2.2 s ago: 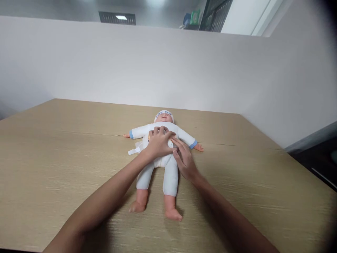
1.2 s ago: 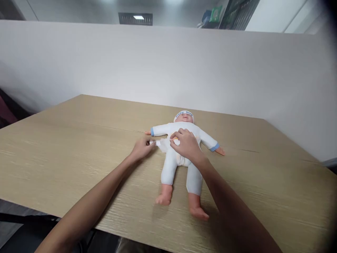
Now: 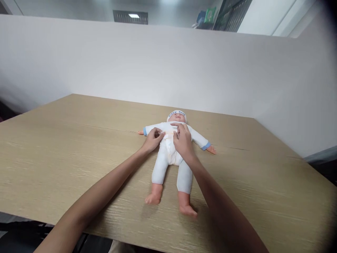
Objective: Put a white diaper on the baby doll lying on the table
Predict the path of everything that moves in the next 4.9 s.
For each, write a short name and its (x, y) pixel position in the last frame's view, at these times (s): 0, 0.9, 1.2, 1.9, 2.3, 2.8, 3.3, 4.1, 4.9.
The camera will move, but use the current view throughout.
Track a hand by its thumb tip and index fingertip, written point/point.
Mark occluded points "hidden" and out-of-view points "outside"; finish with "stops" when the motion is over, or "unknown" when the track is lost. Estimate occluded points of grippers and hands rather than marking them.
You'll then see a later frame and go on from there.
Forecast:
left hand: (166, 131)/(162, 134) (175, 163)/(165, 163) (172, 161)/(167, 162) (171, 160)/(166, 158) (172, 160)/(163, 151) (170, 155)/(168, 154) (169, 155)/(169, 154) (168, 152)/(168, 152) (166, 148)/(166, 152)
right hand: (178, 132)/(172, 125) (179, 165)/(181, 167) (177, 168)/(177, 163) (181, 160)/(189, 157) (183, 160)/(187, 160) (177, 161)/(179, 165) (181, 160)/(183, 166) (182, 159)/(186, 166) (187, 155)/(187, 162)

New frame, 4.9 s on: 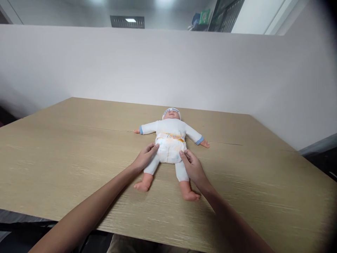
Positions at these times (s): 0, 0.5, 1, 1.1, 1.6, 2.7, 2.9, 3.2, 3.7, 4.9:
baby doll in white outfit: (171, 141) (171, 141) (171, 141) (171, 141) (171, 141) (172, 143) (172, 143) (171, 145) (171, 151) outside
white diaper: (170, 148) (170, 148) (170, 148) (170, 148) (171, 147) (173, 150) (173, 150) (173, 151) (173, 159) outside
left hand: (160, 144)/(161, 149) (159, 143)/(161, 149) (159, 145)/(163, 149) (159, 146)/(163, 148) (150, 149)/(151, 146) (155, 131)/(153, 125) (155, 131)/(153, 126) (154, 133)/(152, 129) (153, 139)/(151, 134) outside/(145, 249)
right hand: (180, 150)/(181, 157) (181, 149)/(181, 155) (179, 152)/(180, 157) (177, 155)/(178, 155) (189, 161)/(190, 155) (188, 135)/(190, 129) (187, 135)/(190, 130) (188, 137)/(190, 132) (190, 143)/(190, 138) (204, 220)/(191, 208)

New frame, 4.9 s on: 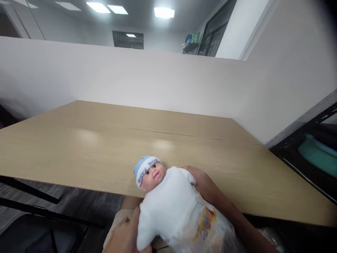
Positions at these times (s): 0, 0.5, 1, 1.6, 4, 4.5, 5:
baby doll in white outfit: (184, 218) outside (150, 251) (152, 252) hidden (150, 246) (143, 249)
white diaper: (208, 231) outside outside outside hidden hidden hidden
left hand: (148, 227)/(147, 207) (133, 233)/(135, 229) unknown
right hand: (188, 181)/(180, 175) (174, 215)/(164, 212) (167, 225)/(155, 211) outside/(173, 246) unknown

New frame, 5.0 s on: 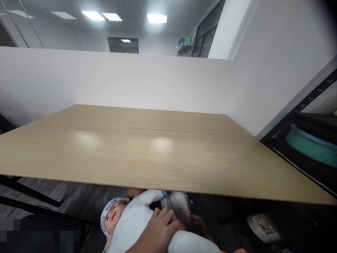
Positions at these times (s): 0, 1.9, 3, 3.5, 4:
baby doll in white outfit: (145, 231) (140, 231) stops
white diaper: hidden (179, 215) hidden hidden (181, 202)
left hand: (181, 247)/(180, 229) (185, 245)/(177, 242) stops

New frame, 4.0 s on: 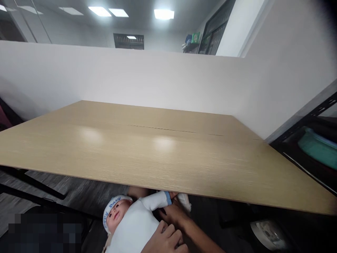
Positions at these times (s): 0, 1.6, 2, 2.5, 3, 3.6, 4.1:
baby doll in white outfit: (139, 231) (155, 237) (172, 201) (171, 188) (170, 169) (166, 142) (167, 129)
left hand: (187, 247)/(180, 245) outside/(104, 251) (143, 181)/(146, 160) (143, 173)/(147, 157) (139, 156)/(139, 150) (145, 132)/(144, 126) (147, 123)/(144, 119)
right hand: (155, 209)/(154, 201) (175, 201)/(173, 181) (189, 169)/(190, 159) (199, 172)/(198, 170) (194, 159)/(195, 159) (186, 137)/(188, 136) (179, 126)/(185, 125)

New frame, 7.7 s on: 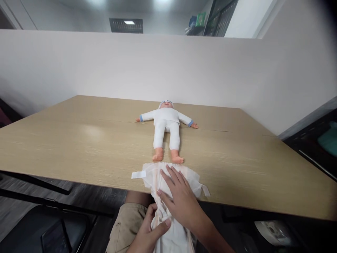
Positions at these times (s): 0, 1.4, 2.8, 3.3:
baby doll in white outfit: (166, 123) (168, 122) (165, 113) (167, 113)
white diaper: (171, 200) (168, 181) (162, 136) (163, 133)
left hand: (169, 217)/(168, 208) (165, 153)/(176, 152) (176, 104)/(176, 101) (178, 116)/(178, 111)
right hand: (161, 189)/(160, 171) (158, 188)/(157, 164) (168, 127)/(168, 124) (176, 128)/(179, 119)

